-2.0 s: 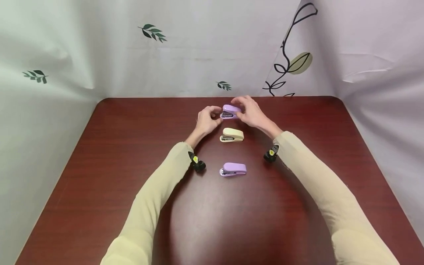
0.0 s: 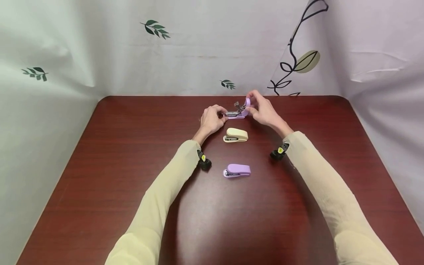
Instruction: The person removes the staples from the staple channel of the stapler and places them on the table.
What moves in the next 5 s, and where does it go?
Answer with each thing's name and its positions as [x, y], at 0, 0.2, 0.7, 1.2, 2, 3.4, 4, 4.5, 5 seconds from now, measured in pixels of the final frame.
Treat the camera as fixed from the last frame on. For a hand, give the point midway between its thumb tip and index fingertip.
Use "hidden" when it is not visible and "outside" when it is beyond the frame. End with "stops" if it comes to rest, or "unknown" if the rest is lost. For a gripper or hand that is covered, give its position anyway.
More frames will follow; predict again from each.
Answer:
purple stapler: [240, 113] [241, 113] [242, 114] [243, 114] [233, 115] stops
right hand: [245, 103] [247, 103] [253, 107] [255, 108] [234, 112] [230, 114] [230, 111] stops

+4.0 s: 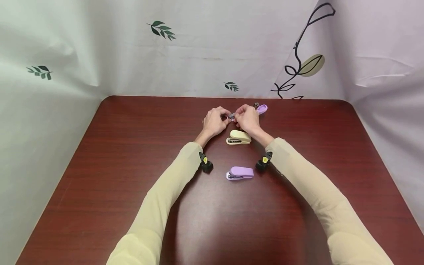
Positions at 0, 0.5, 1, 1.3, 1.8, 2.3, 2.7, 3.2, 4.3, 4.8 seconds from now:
purple stapler: [233, 119] [233, 118] [234, 118] [237, 118] [244, 116] stops
strip of staples: [232, 116] [232, 115] [234, 113] [239, 112] [252, 114] [265, 119] [265, 119] [265, 119] hidden [267, 120]
left hand: [228, 117] [228, 117] [228, 117] [228, 117] [228, 117] [228, 117] [228, 117] [228, 116] [222, 117] [227, 138]
right hand: [234, 113] [233, 112] [235, 111] [239, 110] [253, 112] [267, 117] [267, 117] [268, 118] [253, 125] [235, 134]

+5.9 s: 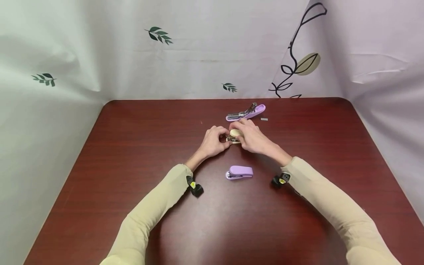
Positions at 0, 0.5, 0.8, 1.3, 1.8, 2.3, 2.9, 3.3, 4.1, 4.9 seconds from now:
cream stapler: [235, 136] [235, 136] [235, 136] [239, 136] [242, 136] [245, 136] [248, 137] [248, 137] [235, 140] [232, 140]
right hand: [232, 134] [233, 134] [233, 134] [239, 130] [248, 129] [255, 129] [265, 132] [267, 126] [234, 140] [232, 138]

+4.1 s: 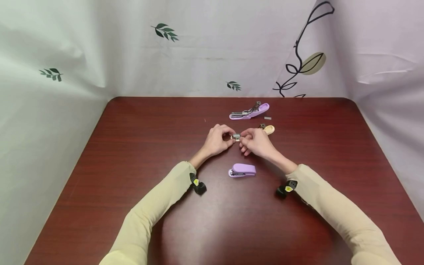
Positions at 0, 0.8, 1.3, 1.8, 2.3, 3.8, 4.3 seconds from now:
cream stapler: [238, 138] [235, 138] [236, 139] [237, 139] [239, 139] [252, 136] [252, 136]
strip of staples: [237, 135] [235, 136] [235, 135] [237, 134] [240, 131] [278, 126] [280, 133]
right hand: [238, 138] [236, 136] [236, 134] [236, 133] [241, 129] [278, 123] [280, 131]

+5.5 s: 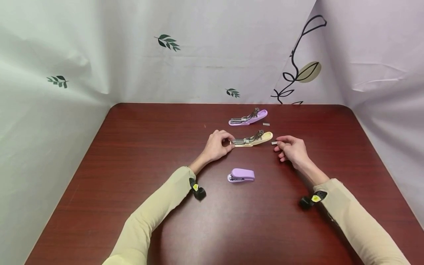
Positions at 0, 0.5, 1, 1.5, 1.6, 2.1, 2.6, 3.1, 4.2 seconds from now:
left hand: [232, 143] [232, 144] [227, 141] [230, 174] [231, 177] stops
right hand: [277, 141] [279, 140] [262, 151] [237, 169] [235, 172] [234, 175] [242, 170] [256, 170] [247, 177]

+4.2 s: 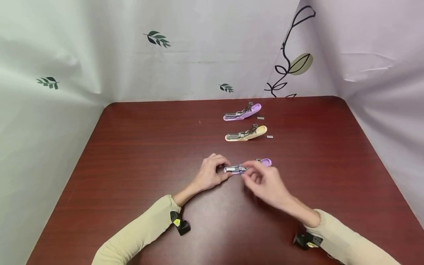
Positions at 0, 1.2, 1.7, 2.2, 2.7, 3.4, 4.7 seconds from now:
purple stapler: [242, 169] [232, 170] [231, 170] [232, 170] [237, 170] [244, 168] [245, 167]
strip of staples: hidden [230, 169] [229, 168] [231, 167] [238, 165] [256, 157] [279, 165]
right hand: [242, 171] [231, 172] [230, 170] [232, 169] [239, 167] [258, 158] [282, 165]

